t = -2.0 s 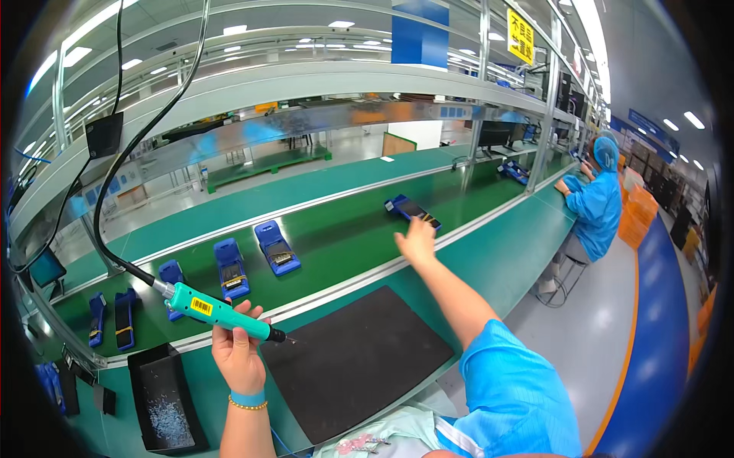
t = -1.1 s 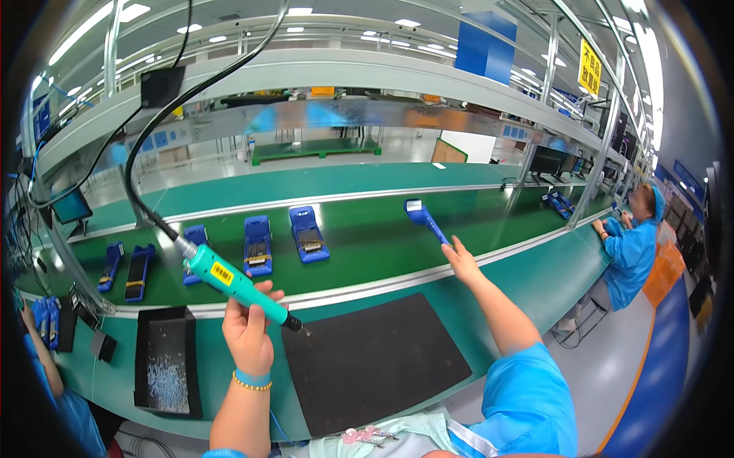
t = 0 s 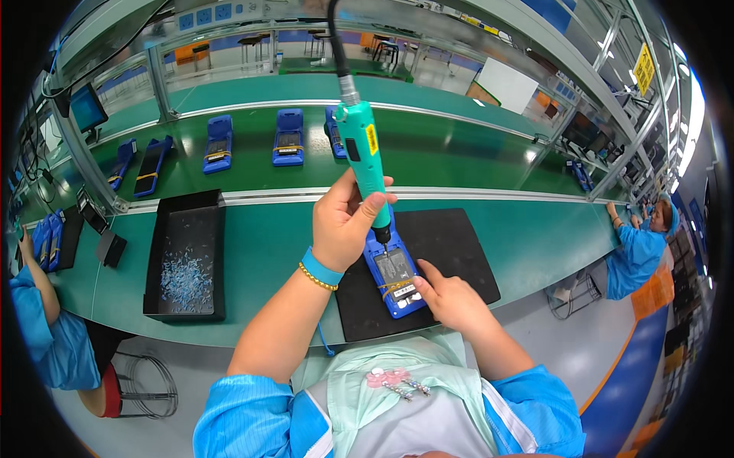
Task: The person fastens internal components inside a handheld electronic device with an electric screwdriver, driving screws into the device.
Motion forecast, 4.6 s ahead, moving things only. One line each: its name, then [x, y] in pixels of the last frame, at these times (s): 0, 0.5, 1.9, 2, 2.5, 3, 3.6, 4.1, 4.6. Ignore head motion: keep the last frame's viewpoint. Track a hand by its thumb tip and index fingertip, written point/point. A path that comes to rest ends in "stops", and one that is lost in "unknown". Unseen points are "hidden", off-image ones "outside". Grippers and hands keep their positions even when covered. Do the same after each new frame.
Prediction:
teal electric screwdriver: [365, 160] [452, 216] [509, 196] [503, 198] [488, 199] [484, 196] [468, 226] [461, 227] [454, 231]
blue handheld terminal: [392, 267] [400, 250] [387, 258] stops
left hand: [382, 195]/[376, 164] [434, 265]/[423, 213] [369, 284]/[372, 275] [371, 282]/[375, 275] [378, 277]/[382, 267] [380, 274]/[382, 266] [381, 299]/[389, 275] stops
right hand: [416, 277]/[425, 265] [419, 246]/[418, 204] [527, 213]/[484, 171] [527, 210]/[480, 172] [472, 229]/[461, 182] [477, 218]/[460, 166] [510, 234]/[423, 213] [503, 240]/[416, 217] [495, 243]/[406, 219]

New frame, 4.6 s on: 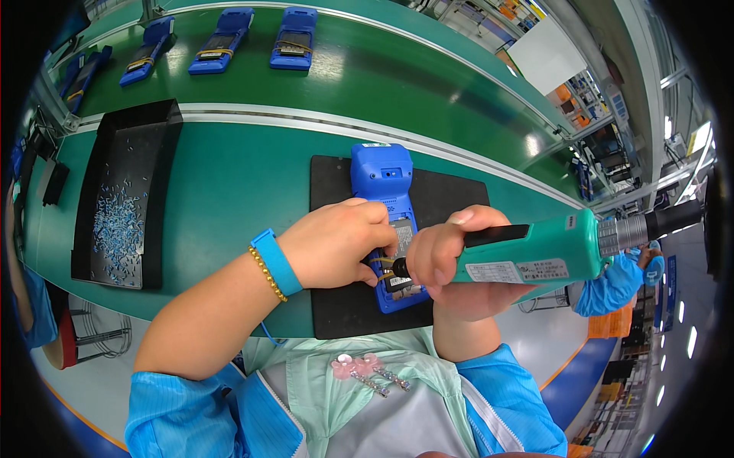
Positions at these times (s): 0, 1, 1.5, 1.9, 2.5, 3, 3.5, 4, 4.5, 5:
teal electric screwdriver: [522, 252] [556, 255] [579, 279] [578, 293] [582, 313] [581, 307] [585, 304] [586, 311] [579, 304] [584, 281]
blue handheld terminal: [391, 228] [389, 228] [392, 227] [393, 230] [384, 225] [386, 223] [381, 226] [402, 240] stops
left hand: [369, 282]/[385, 248] [368, 281]/[385, 253] [368, 275]/[370, 265] [369, 273]/[370, 267] [358, 263]/[351, 257] [356, 262]/[359, 247] [352, 260]/[350, 243] [343, 250]/[342, 241] [108, 195]/[107, 189] [304, 256]/[319, 238]
right hand: [561, 282]/[457, 209] [601, 293]/[520, 179] [600, 303]/[557, 213] [600, 311]/[554, 235] [603, 329]/[569, 267] [600, 318]/[572, 267] [602, 312]/[576, 266] [605, 323]/[569, 274] [598, 316]/[566, 266] [603, 298]/[570, 234]

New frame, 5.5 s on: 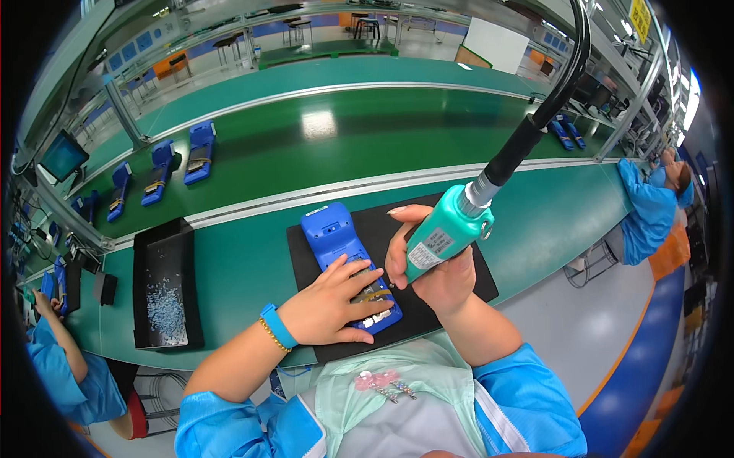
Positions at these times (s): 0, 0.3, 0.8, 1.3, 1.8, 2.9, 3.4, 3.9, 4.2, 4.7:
teal electric screwdriver: [442, 237] [445, 227] [444, 232] [430, 244] [429, 241] [524, 127] [564, 113] [573, 122] [575, 128] [571, 135]
left hand: [371, 343]/[388, 307] [370, 344]/[387, 307] [372, 345]/[387, 310] [369, 346]/[388, 309] [368, 345]/[389, 308] [371, 291]/[371, 284] [370, 291]/[363, 282] [361, 305]/[362, 279] [349, 279]/[345, 274] [148, 280]/[144, 277]
right hand: [477, 252]/[390, 208] [483, 238]/[392, 205] [484, 245]/[388, 209] [454, 249]/[362, 227] [462, 248]/[365, 216] [584, 155]/[446, 89] [601, 125]/[520, 72] [616, 133]/[546, 70] [613, 134]/[559, 104] [615, 141]/[538, 78]

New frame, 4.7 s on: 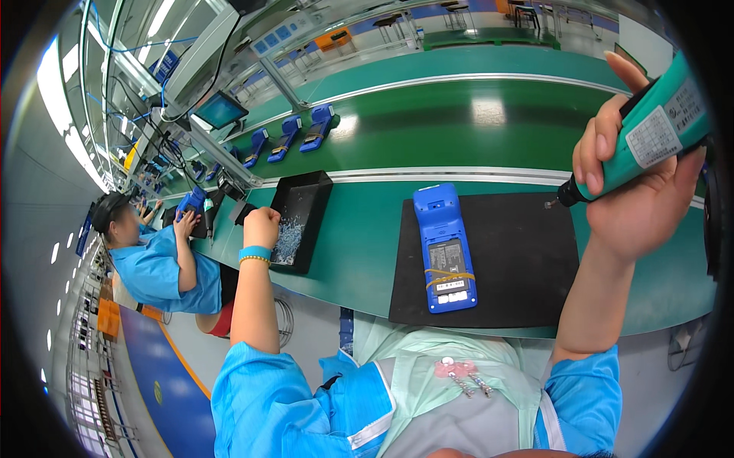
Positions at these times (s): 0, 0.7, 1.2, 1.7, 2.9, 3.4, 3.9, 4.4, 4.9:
teal electric screwdriver: [648, 137] [484, 258] [434, 270] [422, 281] [405, 291] [412, 283] [421, 298] [507, 288] [502, 276]
left hand: [276, 217]/[274, 214] [418, 325]/[425, 312] [420, 326]/[434, 315] [420, 325]/[434, 315] unknown

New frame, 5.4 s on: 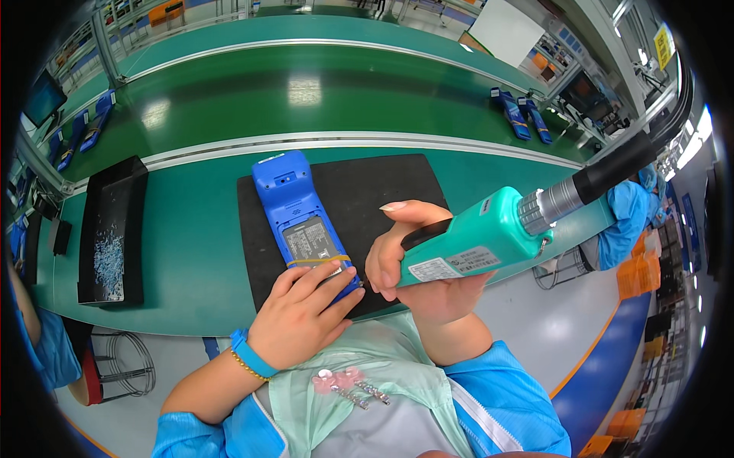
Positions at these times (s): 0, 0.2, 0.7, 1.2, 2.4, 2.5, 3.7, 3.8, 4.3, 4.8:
teal electric screwdriver: [468, 244] [460, 250] [452, 254] [480, 238] [514, 219] [515, 218] [514, 225] [512, 220] [542, 135] [569, 54]
blue handheld terminal: [303, 227] [303, 227] [302, 227] [303, 228] [326, 217] [328, 217] [324, 243] [324, 243] [324, 243] [306, 227]
left hand: [344, 325]/[358, 295] [343, 326]/[358, 295] [344, 324]/[358, 295] [345, 323]/[358, 295] [347, 296]/[353, 284] [348, 297]/[353, 285] [108, 249]/[104, 246] [97, 258]/[96, 251] [310, 322]/[303, 259] [314, 296]/[274, 224]
right hand: [513, 264]/[377, 203] [501, 263]/[367, 215] [472, 254]/[361, 230] [531, 269]/[375, 184] [549, 254]/[446, 201] [549, 255]/[446, 199] [559, 259]/[458, 176] [554, 252]/[459, 173] [598, 162]/[482, 75] [613, 92]/outside

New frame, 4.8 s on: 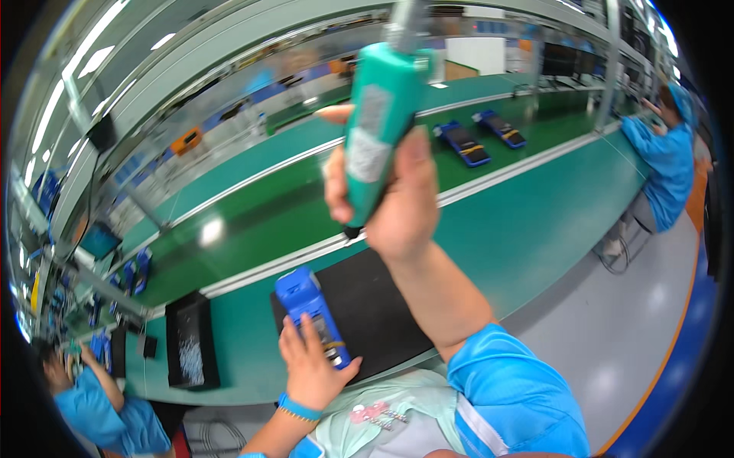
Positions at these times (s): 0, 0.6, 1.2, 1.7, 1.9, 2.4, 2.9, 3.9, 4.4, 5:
teal electric screwdriver: [378, 132] [403, 113] [375, 115] [316, 148] [264, 183] [229, 227] [188, 246] [184, 229] [165, 229] [178, 223]
blue handheld terminal: [313, 317] [269, 293] [278, 208] stops
blue handheld terminal: [462, 143] [462, 143] [462, 143] [462, 143] [462, 143] [462, 143] [462, 143] [428, 180] [333, 313] [330, 326]
left hand: [350, 363]/[301, 318] [241, 313]/[265, 297] [293, 228]/[257, 208] [286, 212]/[274, 193] [226, 238]/[227, 198] [255, 227]/[254, 185] [195, 233]/[189, 203] [197, 241]/[174, 216] [178, 239]/[168, 224] [191, 244]/[187, 222]
right hand: [436, 125]/[327, 114] [434, 117]/[368, 113] [413, 145]/[352, 115] [326, 175]/[323, 120] [276, 209]/[288, 142] [269, 254]/[254, 180] [349, 166]/[356, 133] [426, 171]/[426, 178] [357, 312]/[338, 322] [351, 316]/[356, 287]

